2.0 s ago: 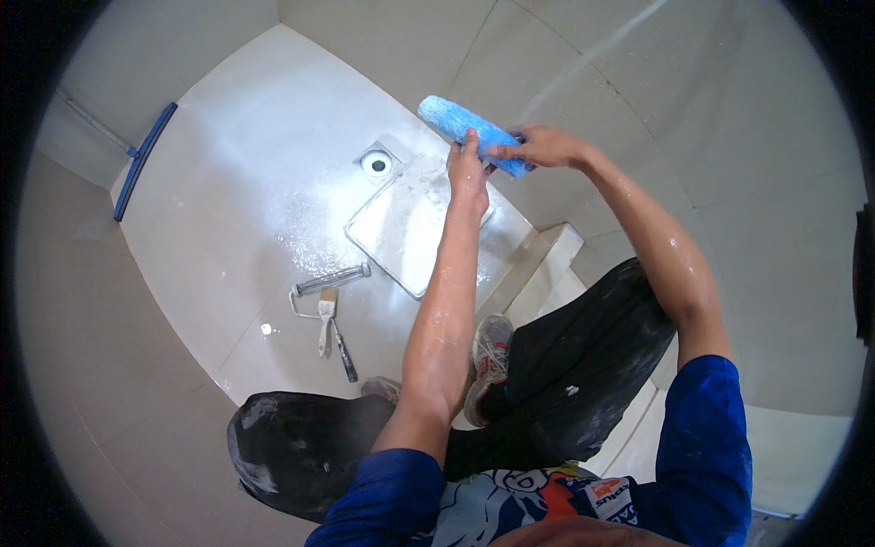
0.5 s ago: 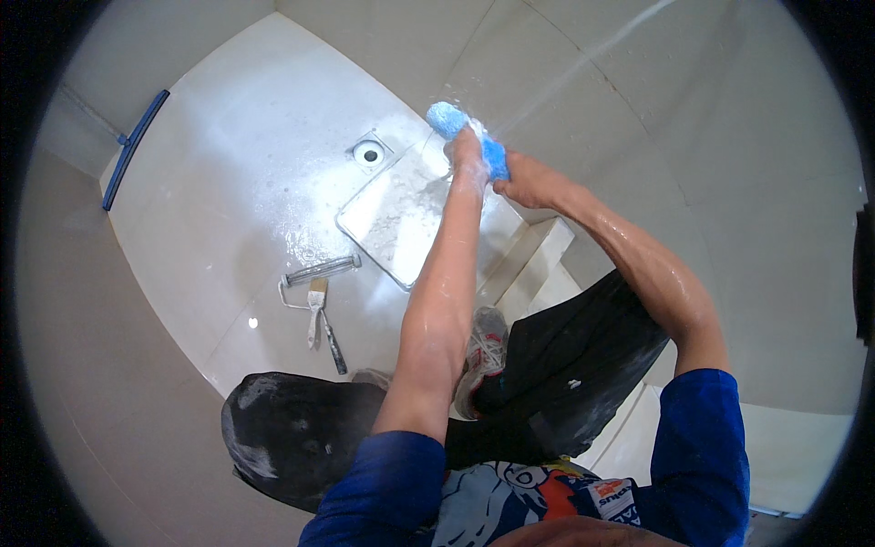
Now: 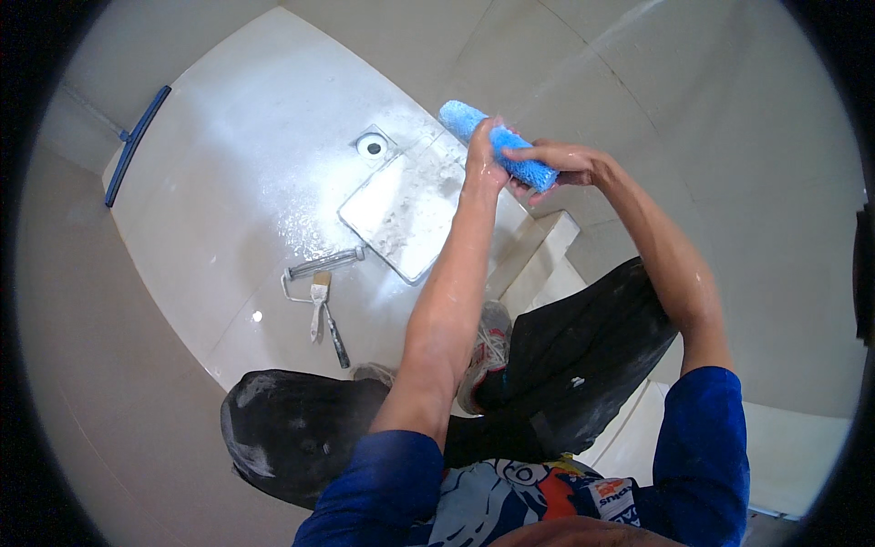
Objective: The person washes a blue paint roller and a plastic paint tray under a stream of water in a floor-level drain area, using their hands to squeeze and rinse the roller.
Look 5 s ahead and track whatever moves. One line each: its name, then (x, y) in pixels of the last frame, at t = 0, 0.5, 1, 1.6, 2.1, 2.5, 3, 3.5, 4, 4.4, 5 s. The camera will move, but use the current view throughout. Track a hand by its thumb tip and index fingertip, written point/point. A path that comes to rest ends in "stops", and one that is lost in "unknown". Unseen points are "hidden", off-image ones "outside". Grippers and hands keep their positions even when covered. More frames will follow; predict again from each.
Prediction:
blue paint roller sleeve: (499, 145) (484, 169) (489, 159) (487, 171) (494, 169) (477, 135) (499, 144) (524, 162) (513, 155) (497, 145) (503, 141)
left hand: (493, 117)/(499, 123) (478, 141)/(482, 146) (479, 127)/(480, 132) (460, 139)/(464, 143) (470, 125)/(472, 132) (452, 96)/(466, 97) (446, 105)/(465, 117) (446, 129)/(483, 121) (438, 128)/(472, 114) (421, 122)/(451, 109) (433, 118)/(465, 107)
right hand: (508, 169)/(512, 169) (509, 195)/(511, 173) (494, 193)/(499, 189) (504, 198)/(507, 170) (498, 196)/(496, 185) (528, 165)/(526, 147) (536, 170)/(531, 141) (543, 202)/(539, 159) (527, 191)/(527, 150) (508, 172)/(512, 142) (519, 172)/(518, 133)

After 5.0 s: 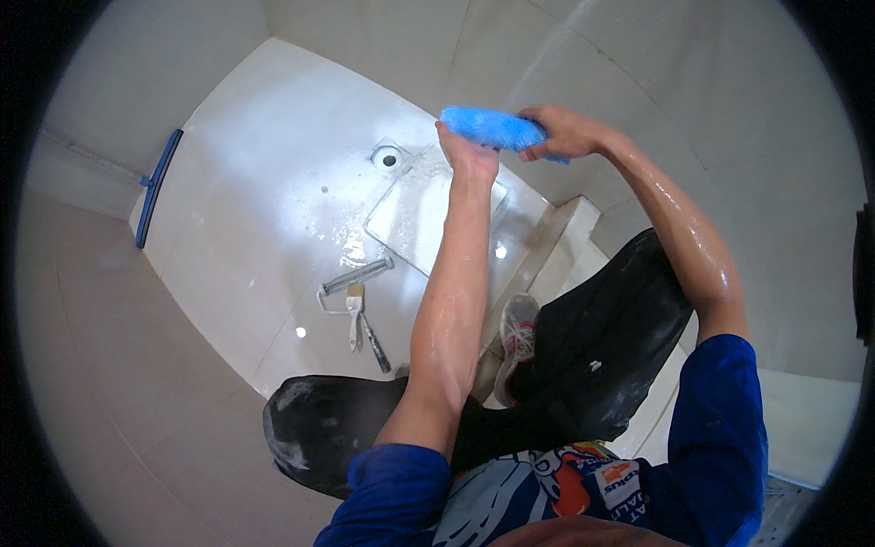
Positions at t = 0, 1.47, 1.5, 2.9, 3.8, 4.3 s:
blue paint roller sleeve: (506, 133) (479, 127) (483, 128) (499, 154) (513, 141) (515, 152)
left hand: (436, 122)/(466, 107) (463, 113)/(476, 111) (462, 113)/(474, 112) (425, 154)/(455, 152) (434, 134)/(468, 127) (449, 114)/(464, 118)
right hand: (524, 160)/(518, 123) (500, 141)/(510, 133) (500, 141)/(511, 131) (522, 173)/(534, 154) (555, 176)/(553, 137) (538, 185)/(534, 160)

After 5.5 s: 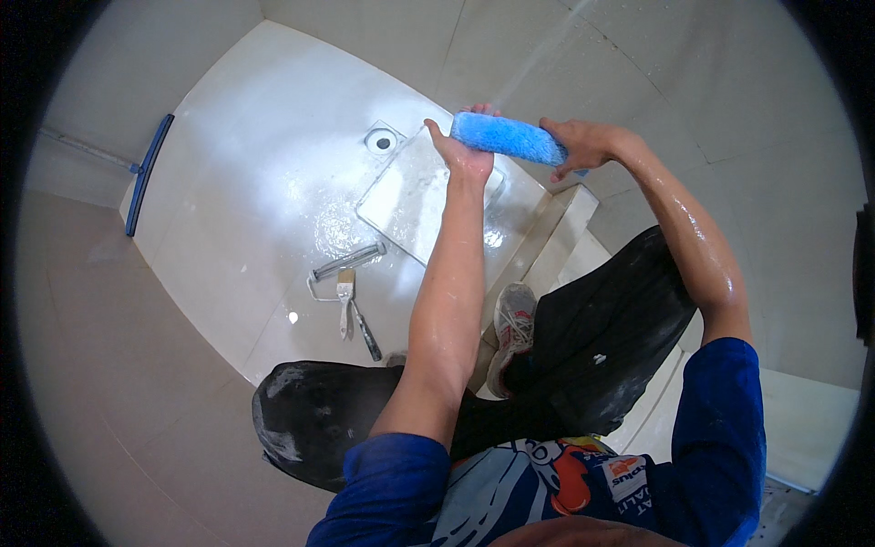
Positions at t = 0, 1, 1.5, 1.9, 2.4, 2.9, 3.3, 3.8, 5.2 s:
blue paint roller sleeve: (518, 141) (527, 139) (513, 139) (515, 135) (501, 119) (512, 130) (508, 112) (522, 130) (496, 128)
left hand: (424, 124)/(468, 105) (463, 97)/(472, 101) (454, 99)/(463, 103) (456, 95)/(472, 100) (416, 129)/(461, 101) (418, 125)/(465, 100) (435, 112)/(477, 92) (430, 121)/(479, 98) (435, 96)/(454, 106)
right hand: (557, 183)/(546, 137) (549, 172)/(549, 137) (535, 171)/(530, 139) (546, 167)/(533, 131) (541, 146)/(526, 96) (535, 167)/(532, 123) (537, 137)/(544, 106) (548, 165)/(539, 116) (541, 148)/(529, 120)

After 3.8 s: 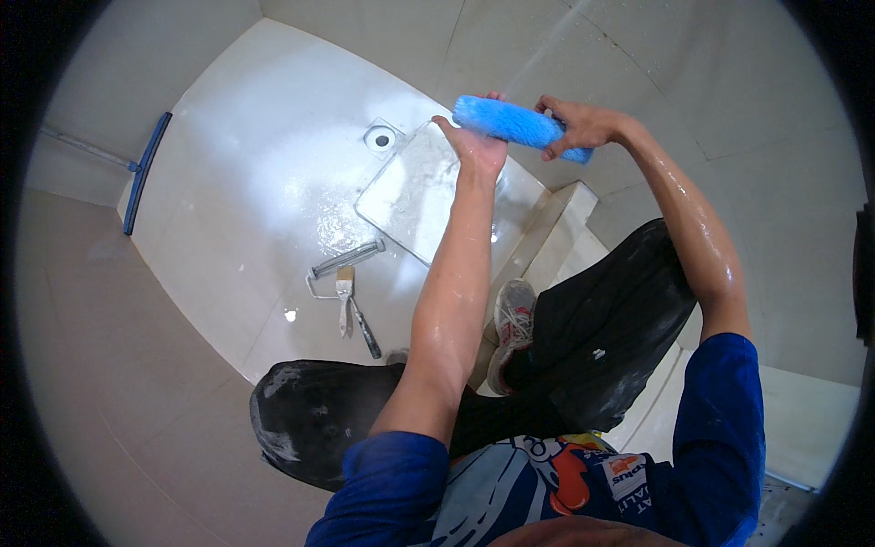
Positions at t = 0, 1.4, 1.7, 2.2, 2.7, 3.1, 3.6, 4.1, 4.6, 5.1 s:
blue paint roller sleeve: (522, 127) (497, 125) (488, 120) (487, 108) (473, 106) (466, 103) (467, 112) (471, 114) (464, 105) (460, 111)
left hand: (431, 117)/(480, 95) (436, 93)/(454, 103) (407, 112)/(452, 106) (422, 113)/(439, 105) (412, 109)/(419, 114) (405, 108)/(418, 107) (422, 110)/(437, 104) (425, 97)/(443, 102) (416, 107)/(440, 100) (411, 110)/(433, 108)
right hand: (548, 162)/(539, 114) (542, 144)/(530, 117) (526, 140)/(523, 106) (509, 96)/(509, 96) (505, 114)/(498, 82) (502, 100)/(506, 91) (500, 127)/(506, 90) (510, 137)/(516, 107) (500, 117)/(508, 100) (504, 129)/(502, 91)

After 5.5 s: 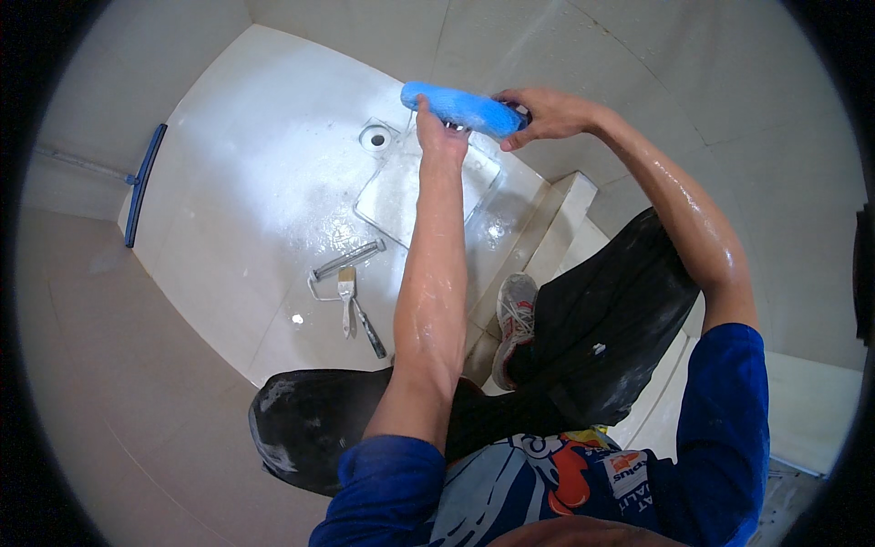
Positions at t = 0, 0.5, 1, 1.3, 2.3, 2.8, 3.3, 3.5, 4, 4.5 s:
blue paint roller sleeve: (463, 109) (476, 129) (470, 117) (478, 114) (454, 106) (455, 106) (452, 106) (451, 104) (455, 104) (474, 112)
left hand: (415, 98)/(434, 98) (430, 114)/(465, 101) (425, 108)/(452, 95) (430, 104)/(456, 97) (409, 106)/(424, 107) (407, 108)/(424, 112) (401, 105)/(421, 110) (403, 100)/(420, 105) (409, 94)/(427, 102) (437, 92)/(454, 102)
right hand: (503, 154)/(495, 100) (498, 166)/(490, 110) (496, 156)/(492, 107) (503, 145)/(498, 101) (494, 94)/(491, 83) (495, 112)/(494, 85) (492, 109)/(500, 91) (491, 105)/(500, 85) (502, 124)/(507, 92) (515, 144)/(515, 107)

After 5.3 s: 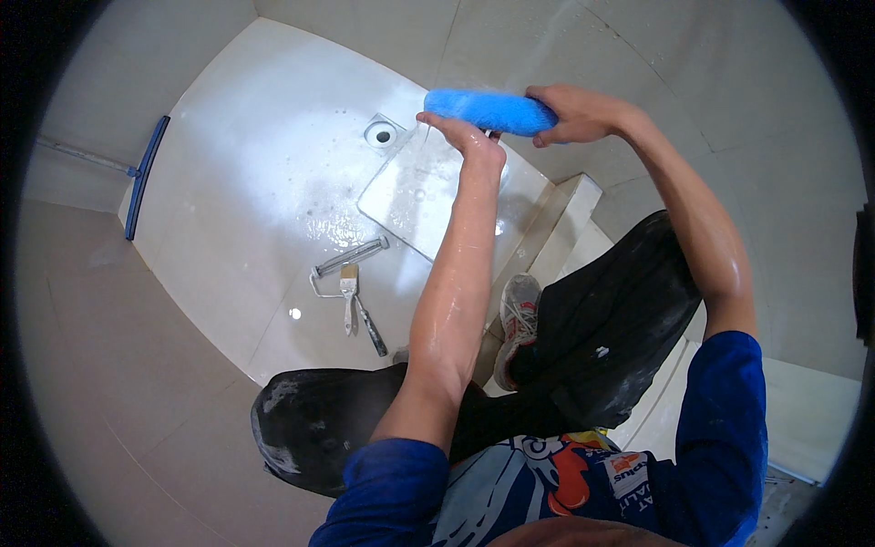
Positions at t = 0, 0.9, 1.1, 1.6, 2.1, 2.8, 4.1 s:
blue paint roller sleeve: (491, 112) (506, 108) (491, 108) (500, 124) (485, 118) (465, 93) (452, 99)
left hand: (415, 118)/(451, 103) (499, 79)/(513, 83) (488, 83)/(494, 87) (480, 86)/(482, 92) (400, 102)/(441, 99) (424, 89)/(426, 86) (391, 104)/(423, 92)
right hand: (539, 146)/(529, 108) (520, 114)/(537, 113) (507, 137)/(525, 125) (528, 160)/(540, 138) (517, 135)/(530, 105) (517, 71)/(498, 81) (515, 70)/(499, 95)

